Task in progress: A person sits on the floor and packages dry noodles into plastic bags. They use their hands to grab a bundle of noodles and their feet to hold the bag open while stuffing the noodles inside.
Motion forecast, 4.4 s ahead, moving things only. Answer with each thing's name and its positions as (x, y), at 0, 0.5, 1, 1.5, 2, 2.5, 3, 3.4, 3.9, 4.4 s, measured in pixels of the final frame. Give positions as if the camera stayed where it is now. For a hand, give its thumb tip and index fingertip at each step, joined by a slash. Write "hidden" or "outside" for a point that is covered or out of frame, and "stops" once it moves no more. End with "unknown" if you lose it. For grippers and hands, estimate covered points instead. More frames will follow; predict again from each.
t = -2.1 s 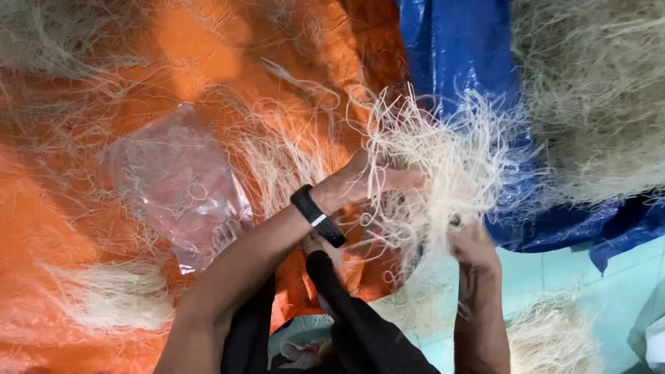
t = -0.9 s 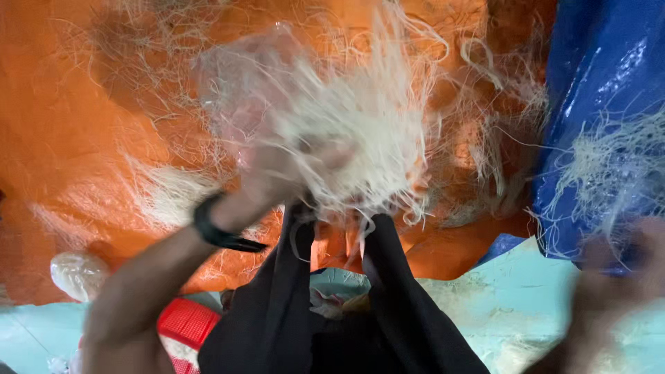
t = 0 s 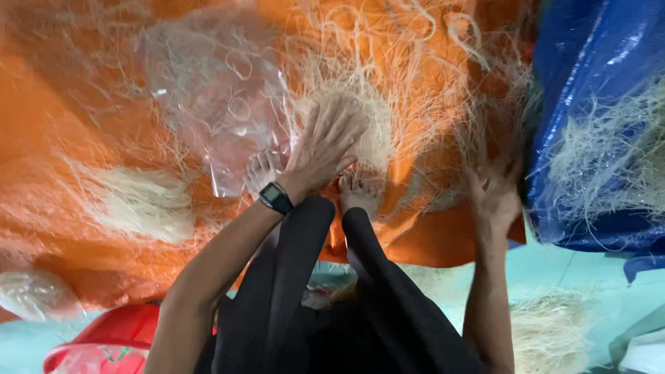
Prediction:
handful of loose noodle strands: (488, 130) (475, 146) (503, 180) (289, 96) hidden hidden hidden hidden hidden hidden
left hand: (360, 166)/(367, 130) (361, 169)/(374, 128) (359, 171)/(367, 137) (309, 168)/(308, 160) (316, 168)/(313, 169) (324, 158)/(327, 159) (284, 185)/(288, 162) (167, 224)/(129, 219) (182, 217)/(154, 210) (161, 228)/(147, 220)
right hand: (469, 173)/(512, 163) (460, 183)/(475, 171) (497, 276)/(490, 270) (336, 175)/(364, 141) (378, 169)/(382, 171) (340, 172)/(353, 153) (313, 175)/(320, 146) (293, 172)/(283, 148) (188, 206)/(179, 191) (171, 221)/(173, 216)

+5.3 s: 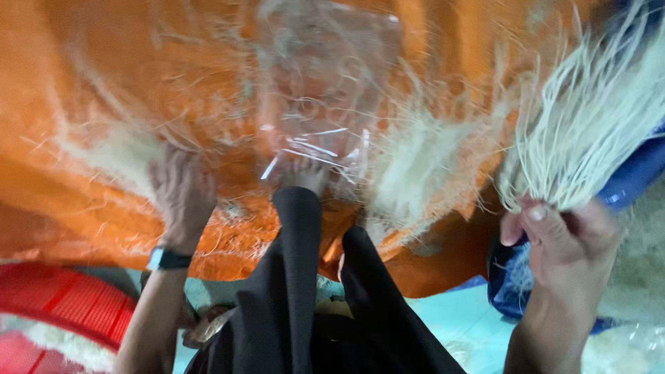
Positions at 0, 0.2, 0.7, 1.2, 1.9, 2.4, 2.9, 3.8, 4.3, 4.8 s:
large bundle of dry white noodles: (418, 166) (418, 166) (418, 166) (418, 166) (457, 151) (467, 155) (448, 159) (440, 168) (461, 200) (462, 195)
small sheaf of long straight noodles: (587, 130) (570, 224) (480, 172) (466, 171) hidden hidden hidden hidden hidden hidden
left hand: (205, 177)/(200, 160) (280, 180)/(283, 170) (412, 224)/(434, 196) (416, 183)/(386, 121) (452, 185)/(410, 135) (451, 176)/(427, 137) (359, 197)/(361, 183) (346, 171)/(354, 167) (449, 157)/(471, 141) (499, 168)/(523, 140)
right hand: (522, 216)/(509, 216) (492, 257)/(487, 261) (447, 215)/(434, 223) (488, 182)/(514, 169) (480, 162)/(525, 137) (451, 155)/(509, 119) (403, 158)/(462, 112) (410, 164)/(440, 131) (446, 201)/(491, 161) (439, 207)/(480, 164)

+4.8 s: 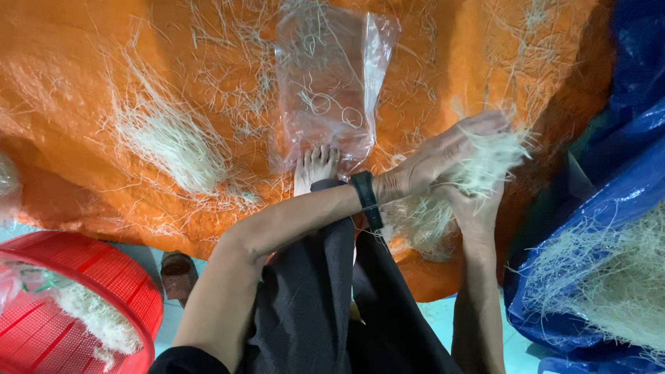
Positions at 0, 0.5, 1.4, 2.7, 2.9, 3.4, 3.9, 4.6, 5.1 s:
large bundle of dry white noodles: (457, 187) (420, 185) (370, 175) (319, 156) (313, 143) (322, 163) (314, 134) (301, 79) (301, 86)
clear plastic bag: (330, 85) (318, 93) (343, 80) (318, 93) (326, 105) (321, 99) (314, 97) (313, 86) (310, 91)
left hand: (478, 145)/(505, 123) (343, 141)/(356, 109) (313, 148)/(310, 147) (320, 192)/(311, 180) (316, 193)/(308, 188) (309, 193)/(302, 189) (302, 168)/(293, 169) (311, 157)/(308, 156) (316, 167)/(313, 164)
right hand: (434, 198)/(477, 159) (417, 165)/(442, 132) (331, 186)/(313, 176) (300, 124)/(321, 96) (294, 171)/(325, 124) (346, 197)/(387, 145) (332, 196)/(339, 175) (319, 166)/(308, 152) (316, 189)/(323, 184)

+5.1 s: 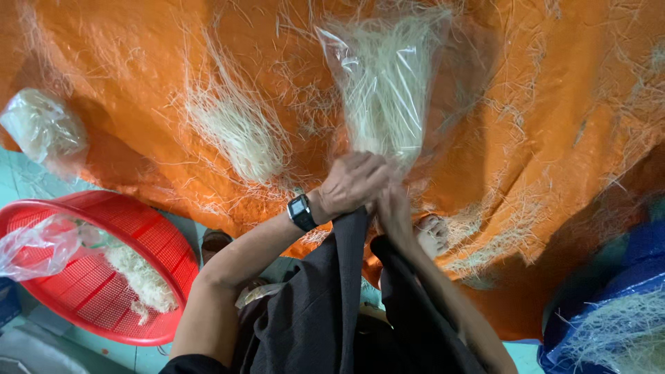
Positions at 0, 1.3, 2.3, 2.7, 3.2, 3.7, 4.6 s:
large bundle of dry white noodles: (384, 91) (452, 117) (432, 180) (427, 164) (422, 161) (426, 161) (253, 114)
clear plastic bag: (384, 93) (449, 145) (432, 180) (426, 172) (421, 170) (429, 169) (248, 114)
clear plastic bag: hidden (450, 64) (450, 64) (450, 64) (450, 64) (450, 64) (424, 131)
left hand: (389, 184)/(385, 179) (438, 177)/(442, 106) (413, 169)/(436, 126) (408, 197)/(428, 193) (400, 204)/(408, 202) (410, 208)/(422, 198) (255, 160)/(239, 150)
right hand: (370, 196)/(378, 191) (475, 168)/(501, 118) (464, 178)/(466, 168) (421, 235)/(433, 209) (455, 214)/(444, 205) (462, 214)/(460, 200) (447, 91)/(463, 100)

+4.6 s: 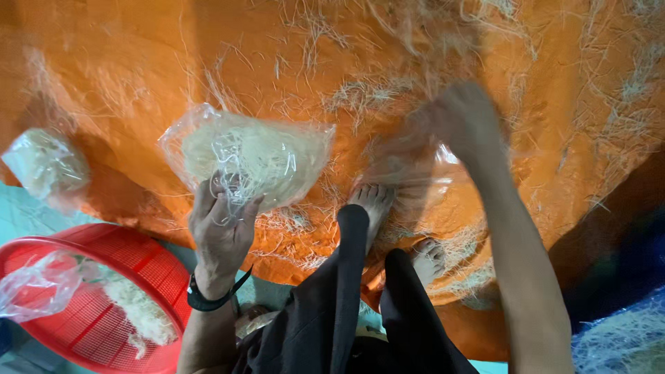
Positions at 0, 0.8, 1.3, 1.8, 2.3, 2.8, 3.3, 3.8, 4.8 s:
large bundle of dry white noodles: (255, 158) (299, 167) (329, 173) (397, 193) (486, 201) (469, 196) (468, 192) (454, 185) (483, 183)
clear plastic bag: (249, 158) (294, 166) (326, 172) (395, 190) (485, 203) (469, 199) (467, 196) (453, 192) (483, 183)
clear plastic bag: (416, 166) (434, 163) (402, 107) stops
small clump of broken noodle scraps: (436, 47) (510, 137) (531, 219) (501, 268) (485, 289) (573, 308) (490, 223) hidden hidden
left hand: (257, 200)/(242, 192) (300, 210)/(284, 195) (324, 219)/(315, 201) (396, 237)/(383, 225) (468, 238)/(474, 235) (449, 229)/(480, 219) (449, 231)/(449, 224) (433, 240)/(432, 236) (456, 176)/(477, 137)
right hand: (435, 123)/(450, 131) (507, 129)/(523, 115) (568, 207)/(613, 183) (505, 255)/(511, 256) (484, 290)/(496, 274) (573, 308)/(577, 295) (483, 231)/(471, 224) (448, 218)/(450, 216) (505, 186)/(527, 163)

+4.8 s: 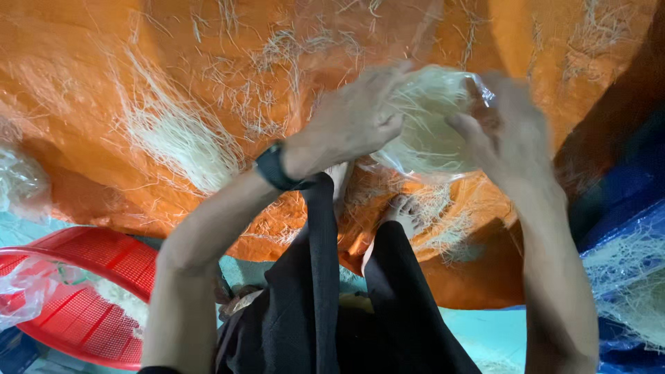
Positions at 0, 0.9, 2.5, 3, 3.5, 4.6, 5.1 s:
large bundle of dry white noodles: (428, 123) (408, 155) (391, 262) (595, 323) hidden hidden hidden
clear plastic bag: (428, 123) (408, 155) (389, 265) (619, 322) hidden hidden hidden
left hand: (397, 119)/(416, 71) (358, 128)/(368, 124) (317, 245)/(322, 234) (273, 190)/(279, 169) (303, 264)/(309, 248) (348, 166)/(344, 154) (345, 145)/(346, 139)
right hand: (453, 122)/(474, 91) (455, 149)/(457, 136) (427, 341)/(414, 313) outside outside (379, 156)/(375, 154) (398, 129)/(398, 128)

